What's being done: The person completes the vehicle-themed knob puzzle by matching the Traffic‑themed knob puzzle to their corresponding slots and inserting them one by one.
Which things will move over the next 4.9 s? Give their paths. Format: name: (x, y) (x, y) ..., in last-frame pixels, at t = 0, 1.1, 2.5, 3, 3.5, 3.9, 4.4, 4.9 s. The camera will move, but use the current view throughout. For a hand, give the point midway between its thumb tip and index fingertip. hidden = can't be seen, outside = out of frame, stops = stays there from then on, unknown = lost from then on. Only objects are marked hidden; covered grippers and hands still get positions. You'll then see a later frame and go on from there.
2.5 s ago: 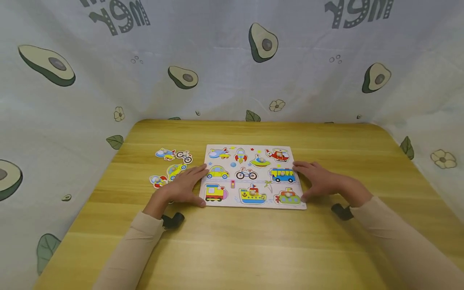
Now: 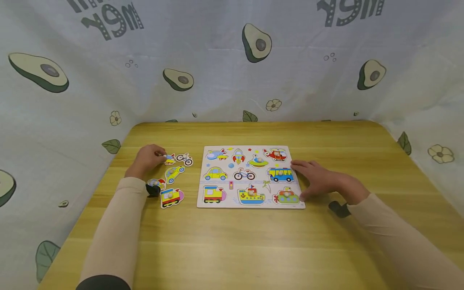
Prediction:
blue airplane puzzle piece: (167, 159) (212, 143) (218, 150) (218, 154) stops
left hand: (173, 157) (216, 142) (224, 148) (224, 151) (225, 153) (225, 154) (225, 153) (212, 152)

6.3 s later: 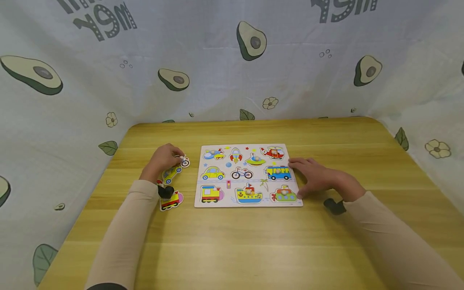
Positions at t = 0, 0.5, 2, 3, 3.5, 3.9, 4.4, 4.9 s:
bicycle puzzle piece: (183, 160) (186, 154) (242, 172) stops
left hand: (190, 158) (193, 152) (250, 170) (252, 173) (251, 174) (251, 175) (242, 163) (185, 168)

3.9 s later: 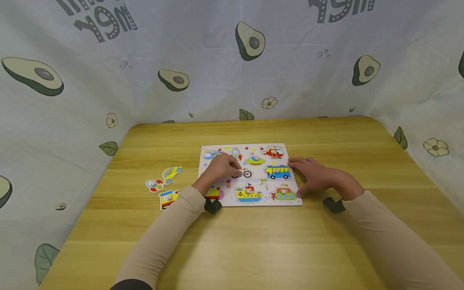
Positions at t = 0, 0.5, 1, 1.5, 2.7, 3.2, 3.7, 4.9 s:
yellow car puzzle piece: (172, 174) (172, 174) (172, 174) (172, 173) (188, 164) (209, 167) (214, 174) (215, 174)
left hand: (250, 174) (241, 162) (185, 168) (178, 173) (193, 164) (214, 165) (223, 172) (222, 173)

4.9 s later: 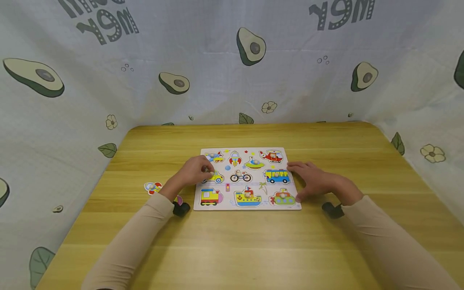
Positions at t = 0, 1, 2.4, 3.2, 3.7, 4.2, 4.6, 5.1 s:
rocket puzzle piece: (153, 188) (153, 188) (154, 188) (156, 187) (176, 175) (215, 162) (233, 159) (237, 159)
left hand: (221, 176) (221, 176) (159, 188) (165, 188) (185, 176) (225, 161) (243, 157) (246, 157)

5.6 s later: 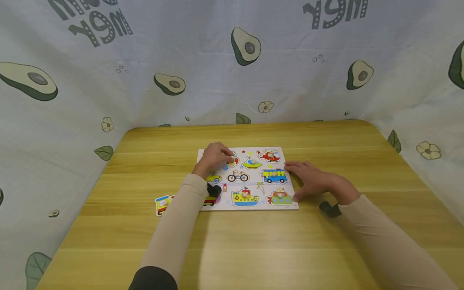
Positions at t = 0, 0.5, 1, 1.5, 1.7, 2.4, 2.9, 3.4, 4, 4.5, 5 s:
train puzzle piece: (163, 205) (163, 205) (163, 205) (163, 205) (163, 205) (163, 205) (165, 203) (166, 205) (168, 193) (190, 194) (205, 199)
left hand: (241, 159) (242, 159) (242, 158) (221, 151) (205, 161) (176, 200) (174, 207) (174, 207) (178, 194) (202, 194) (215, 201)

